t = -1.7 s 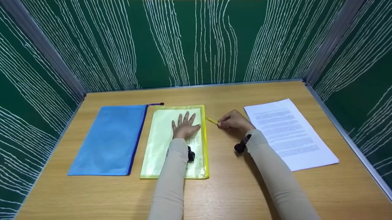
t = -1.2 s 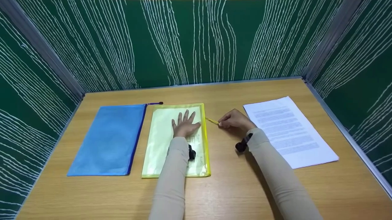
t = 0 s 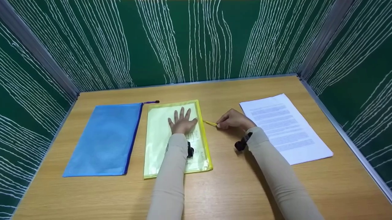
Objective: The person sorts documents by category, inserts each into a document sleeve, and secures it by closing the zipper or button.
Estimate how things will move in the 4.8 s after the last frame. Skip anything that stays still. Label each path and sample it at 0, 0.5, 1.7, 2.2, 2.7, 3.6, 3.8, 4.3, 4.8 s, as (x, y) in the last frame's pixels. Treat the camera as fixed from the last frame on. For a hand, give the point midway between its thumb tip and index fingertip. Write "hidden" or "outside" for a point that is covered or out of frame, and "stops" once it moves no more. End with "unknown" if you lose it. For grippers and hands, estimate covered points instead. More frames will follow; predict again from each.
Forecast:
right hand: (225, 124) (226, 126) (235, 141) (239, 149) (244, 156) (244, 160) (243, 158) (237, 152) (230, 130)

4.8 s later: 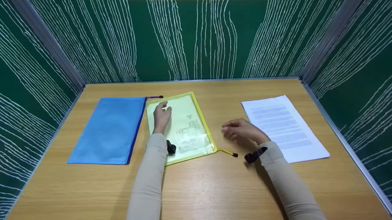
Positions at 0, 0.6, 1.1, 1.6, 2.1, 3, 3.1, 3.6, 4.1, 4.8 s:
yellow zipper document sleeve: (179, 128) (178, 128) (178, 128) (178, 126) (181, 127) (198, 128) (201, 128) (213, 128) (218, 128) (218, 129)
left hand: (177, 103) (162, 110) (157, 113) (157, 118) (162, 120) (179, 116) (181, 116) (193, 117) (194, 119) (191, 115)
right hand: (231, 127) (225, 123) (217, 126) (216, 126) (216, 127) (231, 128) (234, 128) (247, 128) (251, 129) (255, 120)

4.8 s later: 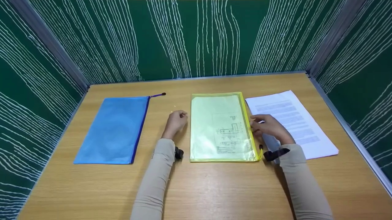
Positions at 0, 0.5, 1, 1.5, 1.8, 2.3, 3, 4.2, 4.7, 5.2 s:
blue zipper document sleeve: (115, 130) (115, 130) (115, 130) (115, 130) (115, 130) (115, 130) (114, 130) (133, 132) (139, 133) (146, 132)
stack of white printed pages: (288, 125) (288, 125) (288, 125) (286, 126) (283, 127) (278, 128) (282, 125) (275, 123) (266, 122) (255, 120)
left hand: (194, 113) (163, 111) (150, 117) (149, 119) (149, 119) (149, 118) (149, 118) (166, 116) (170, 116) (176, 116)
right hand: (260, 117) (291, 107) (306, 110) (309, 115) (309, 118) (312, 115) (318, 115) (306, 112) (296, 110) (286, 109)

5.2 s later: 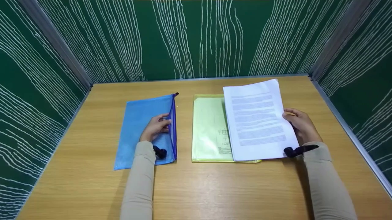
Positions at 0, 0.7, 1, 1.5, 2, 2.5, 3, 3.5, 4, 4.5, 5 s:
blue zipper document sleeve: (148, 131) (157, 131) (160, 130) stops
stack of white printed pages: (257, 121) (241, 120) (235, 119) (223, 123) (220, 125) (219, 125) (219, 122) (218, 124) (215, 122) (214, 121) (212, 122)
left hand: (178, 116) (187, 115) (191, 115) (193, 116) stops
right hand: (289, 111) (274, 108) (267, 108) (255, 111) (251, 112) (251, 111) (252, 109) (250, 110) (247, 109) (246, 109) (243, 109)

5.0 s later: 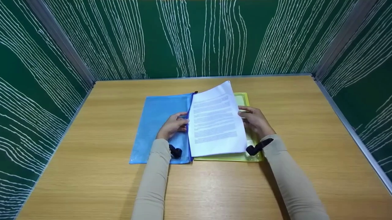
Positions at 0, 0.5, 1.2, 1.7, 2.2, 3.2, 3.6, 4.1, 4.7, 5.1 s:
stack of white printed pages: (214, 121) (212, 122) (208, 123) (204, 124) (201, 124) (195, 126) (195, 125) (195, 126) (196, 128) (197, 129)
right hand: (246, 108) (243, 111) (238, 113) (233, 114) (229, 115) (218, 116) (218, 116) (213, 117) (208, 117) (207, 119)

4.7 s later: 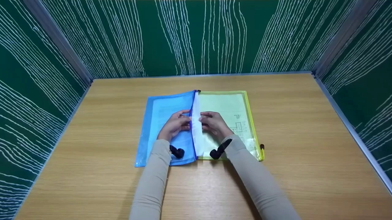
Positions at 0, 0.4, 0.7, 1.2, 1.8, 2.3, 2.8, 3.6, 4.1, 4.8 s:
blue zipper document sleeve: (168, 128) (170, 129) (171, 129) (172, 131) (175, 134) stops
left hand: (199, 113) (201, 114) (201, 114) (203, 115) (206, 118) (205, 116) (200, 106) unknown
right hand: (207, 115) (206, 117) (204, 118) (204, 121) (207, 124) (215, 119) (219, 106) (213, 96) (208, 94) (215, 99)

